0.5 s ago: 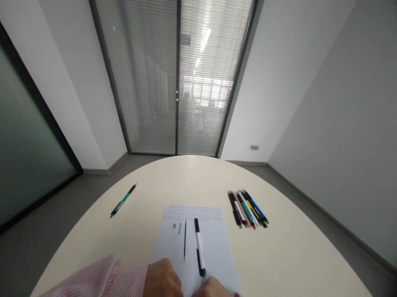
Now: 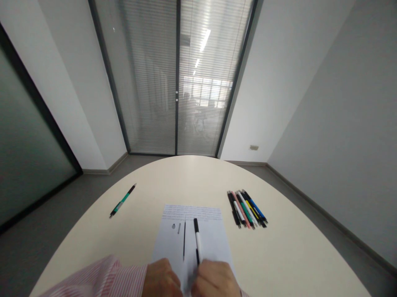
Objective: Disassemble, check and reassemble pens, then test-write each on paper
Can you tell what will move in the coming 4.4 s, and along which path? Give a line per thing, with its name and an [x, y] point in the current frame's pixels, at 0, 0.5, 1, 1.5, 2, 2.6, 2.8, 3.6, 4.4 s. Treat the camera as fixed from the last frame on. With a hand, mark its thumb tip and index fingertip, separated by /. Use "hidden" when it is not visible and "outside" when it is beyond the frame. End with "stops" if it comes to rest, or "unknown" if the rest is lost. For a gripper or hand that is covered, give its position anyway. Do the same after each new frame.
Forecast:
white pen with black grip: [198, 244] [199, 240] [202, 235] [207, 238] [206, 236] [198, 247] [198, 246] [200, 243] [200, 248]
thin black ink refill: [184, 239] [184, 239] [184, 239] [184, 248] [175, 232] [164, 213] [170, 219] [187, 222] [182, 225]
right hand: [191, 285]/outside [195, 252]/[194, 254] [206, 247]/[206, 241] [208, 247]/[207, 224] [207, 247]/[209, 220] [202, 254]/[190, 231] [202, 254]/[189, 232] [202, 251]/[193, 227] [204, 258]/[191, 234]

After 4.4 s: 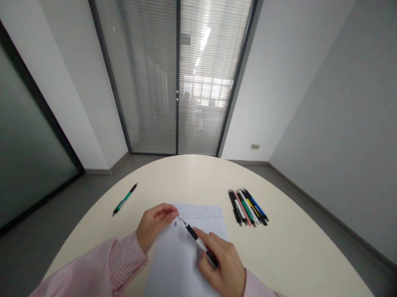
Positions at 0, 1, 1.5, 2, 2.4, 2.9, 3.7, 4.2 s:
white pen with black grip: [202, 244] [201, 247] [203, 240] [200, 243] [199, 231] [201, 226] [202, 225] [203, 229]
silver pen tip cone: [175, 224] hidden hidden [181, 223] [181, 221] [183, 221] [185, 223] [185, 228]
left hand: [177, 214]/[176, 213] [185, 231]/[183, 227] [176, 227]/[180, 223] [183, 223]/[182, 221] [181, 224]/[180, 219] [182, 225]/[180, 221] [185, 226]/[185, 224] [183, 228]/[185, 227]
right hand: [206, 255]/[193, 231] [204, 257]/[191, 233] [207, 248]/[197, 228] [205, 253]/[193, 235] [207, 239]/[201, 236] [211, 232]/[204, 229] [211, 229]/[205, 226] [208, 231]/[204, 234]

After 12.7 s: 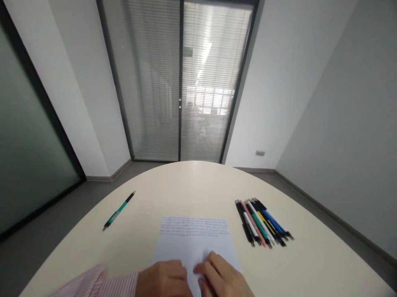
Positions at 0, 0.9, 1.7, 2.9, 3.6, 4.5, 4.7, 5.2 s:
green pen with black grip: [119, 210] [138, 195] [212, 244] stops
silver pen tip cone: [135, 192] [147, 185] [187, 240] stops
left hand: outside [138, 196]/[143, 180] [192, 242]/[186, 243] [186, 242]/[188, 245] [185, 241]/[191, 242] [187, 246]/[189, 235] [187, 241]/[188, 245] [188, 239]/[184, 249]
right hand: [208, 280]/[195, 275] [209, 279]/[196, 275] [228, 236]/[222, 245] [228, 236]/[229, 252] stops

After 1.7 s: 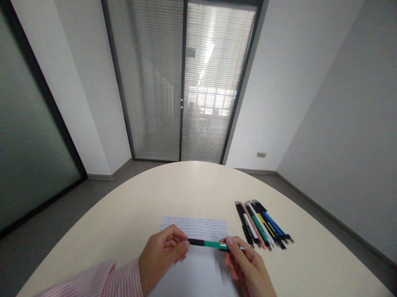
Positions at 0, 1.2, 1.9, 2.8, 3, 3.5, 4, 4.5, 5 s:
left hand: [192, 242]/[186, 243] [186, 242]/[187, 245] [185, 241]/[190, 242] [186, 246]/[189, 235] [186, 241]/[188, 245] [187, 239]/[184, 249] [188, 246]/[188, 242] [192, 250]/[187, 229] [189, 249]/[181, 248]
right hand: [228, 237]/[222, 246] [228, 237]/[229, 253] [227, 238]/[227, 252] [227, 238]/[228, 251] stops

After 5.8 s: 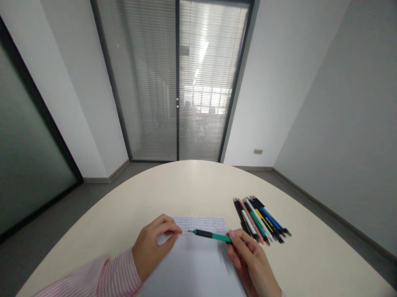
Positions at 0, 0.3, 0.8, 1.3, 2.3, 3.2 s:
green pen with black grip: [218, 237] [216, 238] [216, 241] [229, 259] [243, 246] [246, 241]
small metal pen spring: [190, 231] [189, 234] [187, 240] stops
thin black ink refill: hidden hidden hidden hidden [206, 242] [191, 245]
left hand: [176, 232]/[182, 234] [174, 241]/[185, 227] [182, 241]/[185, 232] [192, 258]/[194, 262] [182, 246]/[179, 254] [175, 266]/[186, 273]
right hand: [231, 231]/[230, 245] [230, 231]/[231, 246] [229, 232]/[228, 246] [223, 257]/[213, 254] [233, 239]/[229, 242] [236, 232]/[232, 230]

